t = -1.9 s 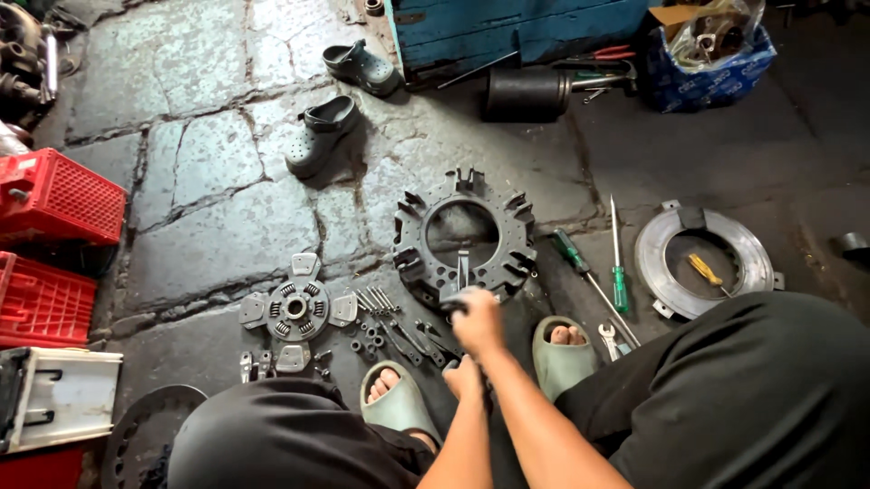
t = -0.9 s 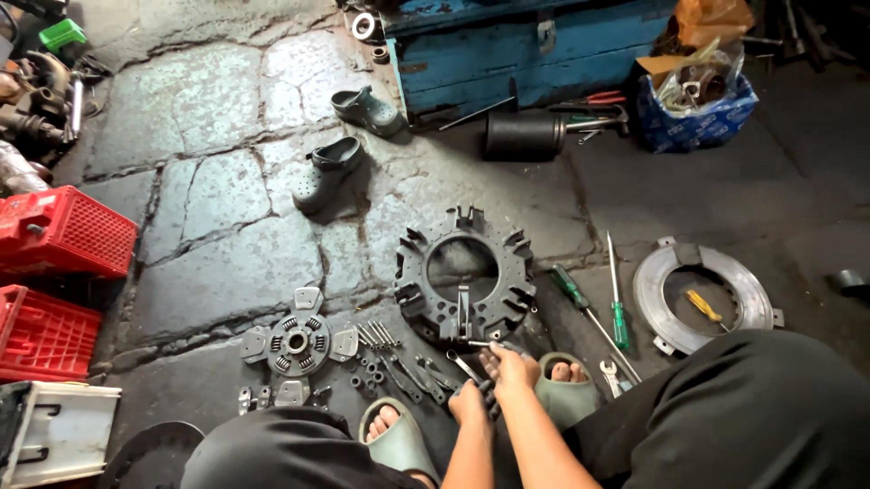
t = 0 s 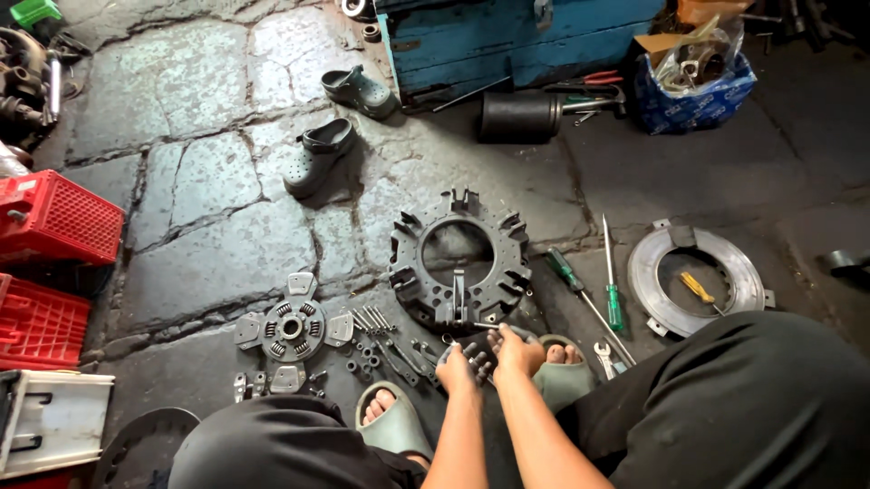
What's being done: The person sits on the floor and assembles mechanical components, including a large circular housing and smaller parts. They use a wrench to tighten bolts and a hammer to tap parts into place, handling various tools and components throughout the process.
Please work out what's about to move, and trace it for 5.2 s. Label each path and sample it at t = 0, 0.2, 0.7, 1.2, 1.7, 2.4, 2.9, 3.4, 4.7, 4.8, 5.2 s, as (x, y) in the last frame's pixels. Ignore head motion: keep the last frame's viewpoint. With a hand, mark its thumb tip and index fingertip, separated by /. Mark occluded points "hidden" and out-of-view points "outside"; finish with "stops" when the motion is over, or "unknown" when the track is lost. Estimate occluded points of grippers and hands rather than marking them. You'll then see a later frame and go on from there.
steel pivot pin: (487, 326) (489, 325) (482, 324) (491, 304) (490, 301) (474, 323) (465, 327) (467, 331) (461, 329) (461, 331) (437, 333)
left hand: (456, 344)/(459, 343) (457, 343)/(459, 341) (458, 343)/(458, 342) (454, 335)/(458, 332) (448, 345)/(445, 340) (440, 336)/(441, 333) (455, 333)/(454, 330) (450, 330)/(452, 328) (454, 328)/(452, 323) (455, 331)/(453, 325) (440, 331)/(442, 332)
right hand: (503, 326)/(509, 327) (504, 326)/(510, 327) (499, 323)/(505, 325) (505, 304)/(509, 307) (506, 302)/(510, 298) (487, 318)/(490, 316) (464, 332)/(466, 316) (468, 333)/(469, 321) (471, 332)/(472, 324) (471, 333)/(472, 327) (485, 341)/(483, 336)

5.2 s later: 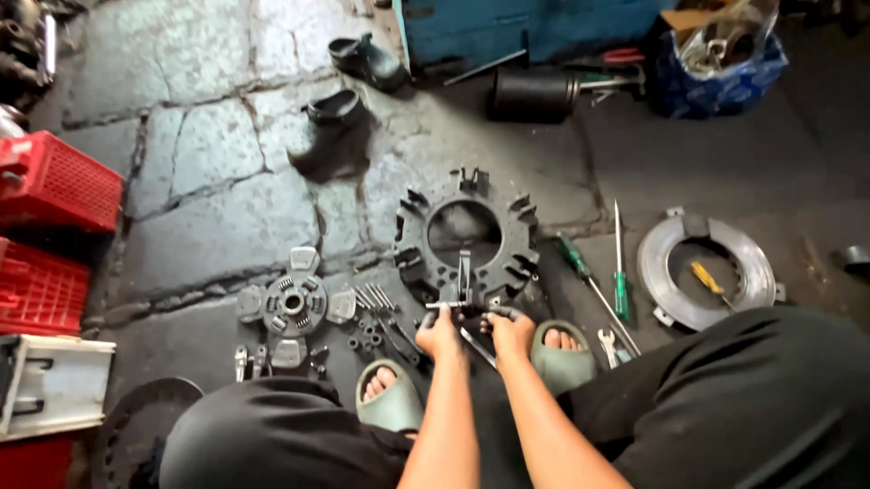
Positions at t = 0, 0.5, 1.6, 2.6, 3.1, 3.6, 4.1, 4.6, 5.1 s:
steel pivot pin: (440, 306) (431, 301) (429, 297) (485, 308) stops
left hand: (444, 303)/(446, 305) (434, 297)/(434, 300) (436, 298)/(435, 302) (462, 305)/(451, 304) (464, 299)/(457, 301) (462, 303)/(455, 306) (464, 317)/(456, 315) stops

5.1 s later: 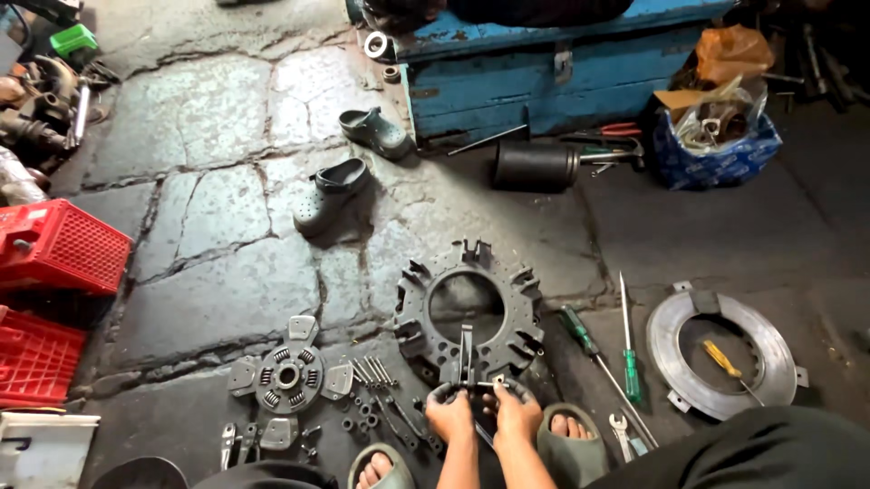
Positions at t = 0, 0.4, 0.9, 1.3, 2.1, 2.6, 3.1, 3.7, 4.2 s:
left hand: (463, 387)/(449, 384) (463, 387)/(452, 385) (465, 394)/(448, 382) (464, 407)/(450, 392) (447, 401)/(449, 394) (450, 398)/(452, 394) (457, 396)/(450, 396) (481, 406)/(479, 407) (478, 404)/(471, 406)
right hand: (497, 384)/(501, 381) (494, 384)/(498, 380) (490, 378)/(486, 394) (485, 382)/(484, 410) (492, 394)/(490, 402) (484, 394)/(480, 399) (487, 376)/(491, 367) (456, 322)/(471, 326) (473, 308)/(483, 318)

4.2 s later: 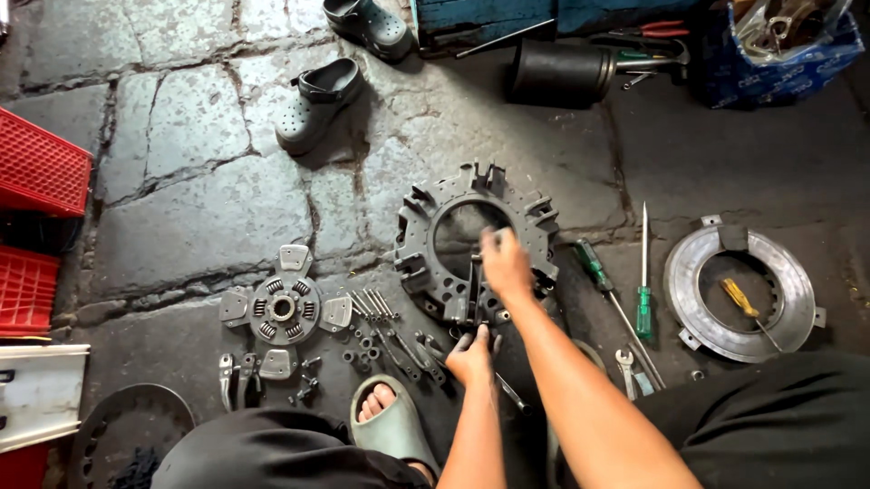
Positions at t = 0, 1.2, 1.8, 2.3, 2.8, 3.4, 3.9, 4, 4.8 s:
left hand: (484, 327)/(476, 329) (485, 326)/(477, 327) (469, 319)/(477, 325) (475, 317)/(478, 329) (475, 316)/(481, 330) (473, 312)/(474, 321) (474, 312)/(477, 321) (475, 310)/(478, 318) (487, 306)/(470, 300)
right hand: (484, 232)/(493, 242) (461, 267)/(480, 249) (463, 249)/(481, 253) (472, 249)/(486, 253) (466, 275)/(486, 268) (473, 250)/(485, 257) (476, 248)/(497, 247) (476, 260)/(497, 246) (498, 305)/(495, 311)

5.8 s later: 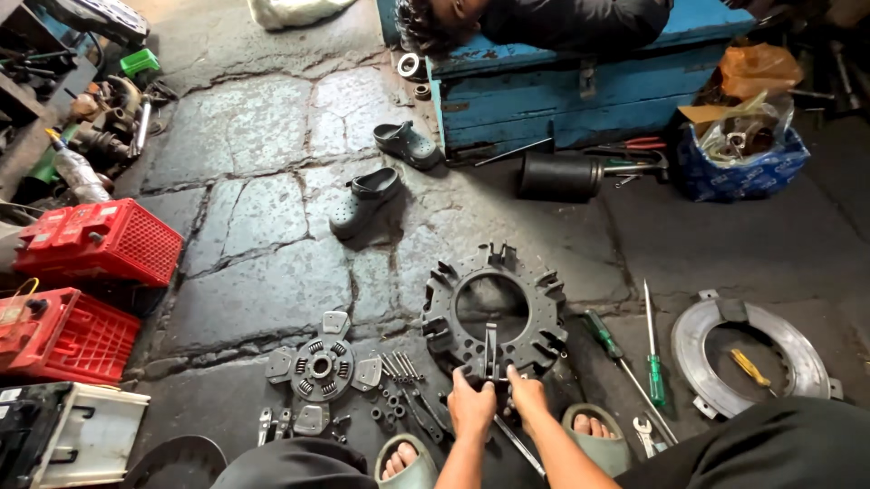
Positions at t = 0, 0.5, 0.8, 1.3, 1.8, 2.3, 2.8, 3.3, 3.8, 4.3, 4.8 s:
left hand: (489, 382)/(467, 367) (493, 394)/(479, 370) (502, 395)/(487, 378) (505, 400)/(487, 378) (505, 401)/(488, 379) (503, 399)/(487, 379) (499, 398)/(482, 375) (489, 396)/(472, 371) (492, 396)/(467, 373) (495, 395)/(474, 371) (500, 385)/(476, 373)
right hand: (510, 367)/(509, 392) (508, 373)/(513, 376) (511, 378)/(514, 379) (517, 377)/(517, 380) (522, 378)/(519, 387) (522, 377)/(520, 383) (513, 382)/(510, 383) (507, 379)/(510, 387) (496, 379)/(499, 390) (496, 303)/(514, 276) (442, 361)/(400, 315)

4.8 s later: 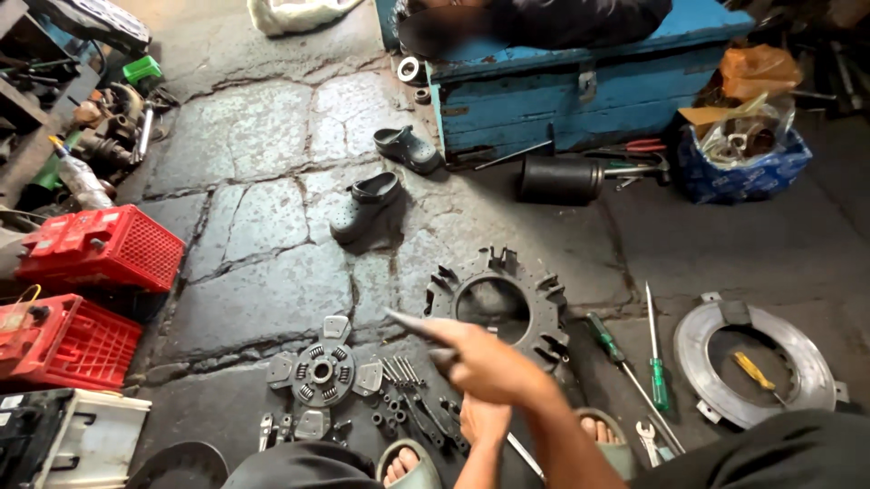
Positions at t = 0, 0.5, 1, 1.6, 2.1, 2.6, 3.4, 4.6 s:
left hand: (499, 385)/(475, 374) (493, 387)/(475, 374) (494, 401)/(480, 382) (486, 398)/(475, 379) (485, 396)/(474, 379) (479, 394)/(468, 380) (462, 413)/(437, 413) (484, 387)/(462, 394)
right hand: (441, 360)/(400, 314) (436, 366)/(409, 310) (490, 334)/(513, 302) (509, 304)/(521, 283) (587, 243)/(656, 164) (428, 344)/(423, 287) (463, 285)/(447, 270) (496, 386)/(497, 397)

